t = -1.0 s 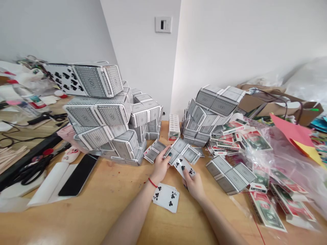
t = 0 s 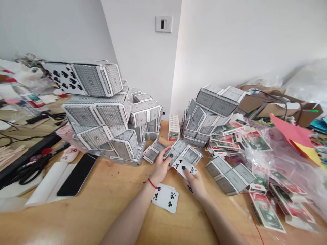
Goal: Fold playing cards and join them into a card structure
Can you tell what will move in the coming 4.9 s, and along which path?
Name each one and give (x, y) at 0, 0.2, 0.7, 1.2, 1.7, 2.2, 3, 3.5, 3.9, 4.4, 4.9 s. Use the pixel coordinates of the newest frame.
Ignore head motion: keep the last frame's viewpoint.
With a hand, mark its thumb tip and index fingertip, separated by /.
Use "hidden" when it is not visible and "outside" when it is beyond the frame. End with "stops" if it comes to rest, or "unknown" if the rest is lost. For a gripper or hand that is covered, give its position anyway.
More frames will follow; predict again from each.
joined grey-backed card panel: (184, 152) (185, 153) (182, 150) (186, 154) (189, 155) (187, 155) (190, 161) (188, 160) (188, 161) (189, 157) (187, 157)
left hand: (172, 157)/(171, 147) (174, 157)/(172, 148) (172, 157)/(170, 147) (174, 159)/(173, 149) (176, 160)/(175, 150) (174, 159)/(174, 151) (185, 169)/(179, 153) (182, 163)/(175, 152) (181, 162)/(176, 152) (180, 160)/(177, 152) (180, 163)/(175, 152)
right hand: (184, 168)/(183, 177) (184, 168)/(185, 180) (184, 166)/(183, 177) (183, 168)/(181, 180) (183, 168)/(181, 177) (181, 170)/(179, 173) (181, 168)/(180, 166) (177, 168)/(176, 168) (177, 167)/(175, 167) (182, 165)/(178, 166) (177, 167)/(176, 168)

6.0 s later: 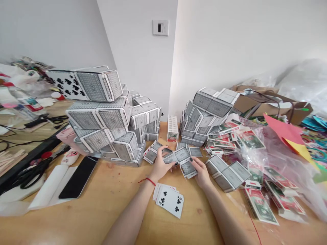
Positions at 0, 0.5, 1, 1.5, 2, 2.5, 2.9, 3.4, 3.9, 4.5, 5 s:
joined grey-backed card panel: (182, 160) (181, 159) (187, 158) (192, 153) (178, 158) (164, 162) (165, 146) (158, 155) (158, 152) stops
left hand: (175, 163)/(167, 148) (169, 156)/(168, 149) (172, 160)/(168, 148) (167, 159)/(169, 156) (171, 158)/(164, 145) (156, 150)/(156, 143) (154, 150)/(147, 146) (155, 169)/(148, 165) (153, 169)/(148, 162) (160, 168)/(160, 162) (159, 166)/(164, 155)
right hand: (193, 160)/(189, 157) (191, 160)/(186, 157) (198, 158)/(192, 157) (202, 156)/(196, 150) (188, 164)/(184, 161) (182, 159)/(180, 149) (177, 146)/(176, 141) (165, 142)/(167, 145) (168, 152)/(168, 141) (169, 156)/(168, 148) (166, 152)/(167, 141)

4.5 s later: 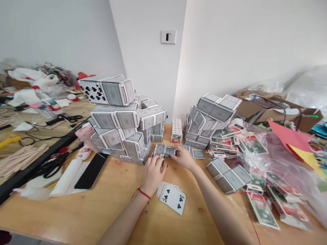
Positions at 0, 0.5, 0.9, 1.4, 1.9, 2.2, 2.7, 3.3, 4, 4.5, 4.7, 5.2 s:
pile of face-up playing cards: (172, 197) (172, 197) (172, 197) (172, 197) (172, 197) (172, 197) (173, 193) (176, 182) stops
pair of clubs playing cards: hidden hidden hidden hidden hidden hidden (175, 189) (183, 173) (187, 170) (183, 158) (182, 158) (178, 160)
left hand: (165, 167)/(164, 161) (164, 165)/(168, 155) (160, 166)/(166, 159) (163, 165)/(166, 160) (163, 159)/(167, 156) (164, 151)/(168, 148) (169, 202)/(175, 180) (174, 189)/(174, 169) (180, 171)/(181, 167) (175, 162)/(172, 162) stops
right hand: (173, 156)/(172, 149) (170, 152)/(172, 142) (171, 140)/(166, 141) (174, 145)/(172, 145) (182, 168)/(179, 168) (174, 203)/(172, 178) (178, 196)/(178, 182) (189, 171)/(190, 176) (191, 170)/(189, 172) (193, 160)/(190, 159) (191, 158)/(186, 158) (180, 162)/(181, 160)

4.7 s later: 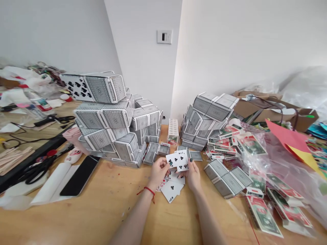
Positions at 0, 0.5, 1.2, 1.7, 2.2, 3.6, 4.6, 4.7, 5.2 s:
right hand: (187, 160)/(182, 160) (176, 165)/(177, 162) (179, 161)/(179, 165) (176, 163)/(177, 167) (178, 164)/(177, 167) (178, 163)/(176, 166) (180, 163)/(177, 162) stops

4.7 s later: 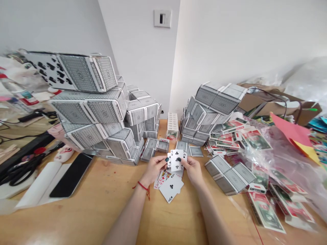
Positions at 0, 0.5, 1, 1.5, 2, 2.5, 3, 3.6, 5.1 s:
pair of clubs playing cards: (177, 161) (178, 160) (178, 161) (176, 162) (172, 162) (170, 161) (171, 162) (171, 163) (174, 167)
left hand: (169, 161)/(172, 162) (170, 161)/(172, 165) (174, 162)/(175, 159) (172, 161)/(170, 165) (165, 158)/(166, 165) (164, 158)/(166, 163) (166, 159)/(168, 164) (166, 159)/(168, 165) (168, 161)/(172, 158)
right hand: (181, 160)/(178, 159) (182, 159)/(179, 161) (181, 159)/(179, 162) (178, 162)/(177, 162) (174, 162)/(172, 164) (174, 163)/(171, 166) (177, 161)/(174, 167) (174, 164)/(175, 165) (179, 162)/(177, 161)

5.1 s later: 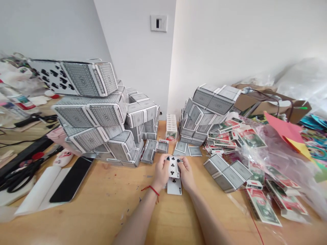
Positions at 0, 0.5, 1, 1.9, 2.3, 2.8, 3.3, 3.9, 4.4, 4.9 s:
left hand: (168, 162)/(171, 158) (167, 164)/(169, 170) (168, 162)/(171, 162) (170, 161)/(169, 157) (168, 164)/(171, 162) (164, 160)/(166, 158) (165, 161)/(168, 161) (165, 162)/(168, 162) (166, 163)/(170, 164) (171, 161)/(172, 162)
right hand: (178, 162)/(176, 161) (180, 160)/(177, 163) (176, 162)/(177, 168) (178, 161)/(175, 164) (176, 163)/(175, 165) (176, 161)/(177, 164) (176, 162)/(177, 163) (176, 165)/(175, 166) (175, 165)/(175, 173) (173, 166)/(167, 167)

